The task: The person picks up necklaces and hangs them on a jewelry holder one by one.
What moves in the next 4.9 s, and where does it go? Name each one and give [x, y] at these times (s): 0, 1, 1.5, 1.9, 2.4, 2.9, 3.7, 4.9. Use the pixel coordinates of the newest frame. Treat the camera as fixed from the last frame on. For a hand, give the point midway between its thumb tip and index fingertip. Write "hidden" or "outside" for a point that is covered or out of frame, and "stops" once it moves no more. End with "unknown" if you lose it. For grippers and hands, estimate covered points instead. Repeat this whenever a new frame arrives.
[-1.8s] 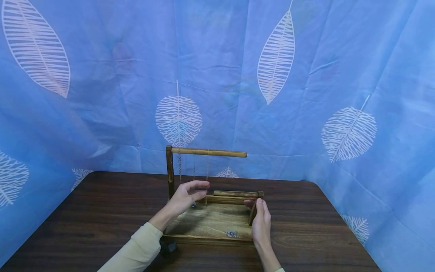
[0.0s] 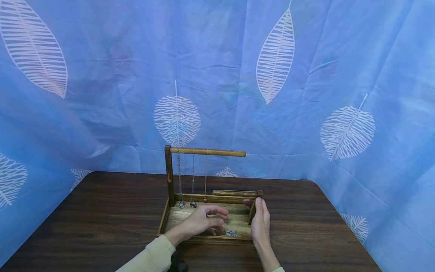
left hand: [231, 216] [239, 230] [237, 232] [235, 233] [236, 234] stops

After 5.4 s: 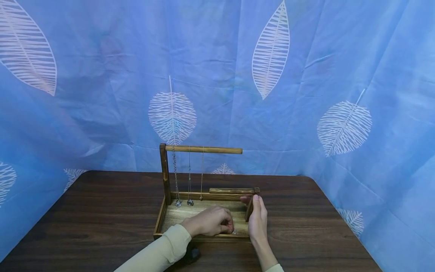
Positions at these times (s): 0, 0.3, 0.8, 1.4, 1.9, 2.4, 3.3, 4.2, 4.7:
silver chain necklace with pendant: [232, 232] [232, 231] [232, 229] [235, 224] [236, 220] [238, 211] [246, 201] [235, 196] [224, 195]
left hand: [237, 232] [239, 230] [240, 224] [242, 215] [244, 206] [246, 192] [259, 175] [244, 176] [230, 174]

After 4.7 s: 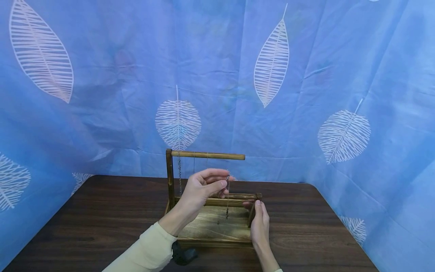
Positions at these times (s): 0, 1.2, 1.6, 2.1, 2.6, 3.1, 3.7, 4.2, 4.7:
silver chain necklace with pendant: [228, 197] [189, 197] [187, 195] [188, 192] [189, 190] [192, 189] [197, 188] [203, 187] [211, 186]
left hand: [233, 177] [201, 170] [198, 168] [199, 166] [201, 163] [202, 162] [207, 162] [214, 161] [222, 162]

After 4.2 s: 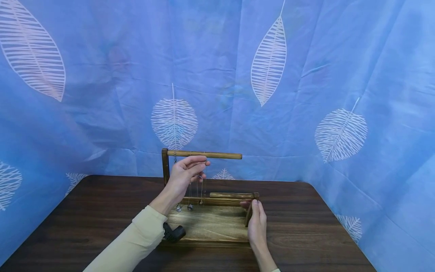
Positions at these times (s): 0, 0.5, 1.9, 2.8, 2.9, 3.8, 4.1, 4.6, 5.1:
silver chain necklace with pendant: [200, 187] [208, 186] [231, 185] [241, 184] [242, 184] [247, 175] [246, 174] [243, 173] [233, 173]
left hand: [211, 161] [219, 161] [244, 163] [253, 164] [254, 164] [260, 155] [261, 151] [257, 150] [246, 151]

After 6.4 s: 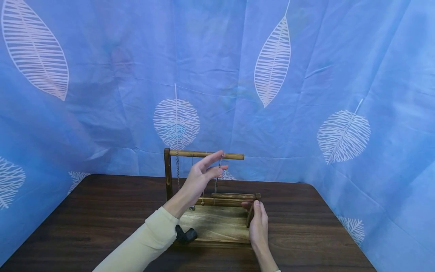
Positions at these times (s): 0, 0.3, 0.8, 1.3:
left hand: [228, 160] [226, 170] [218, 182] [216, 185]

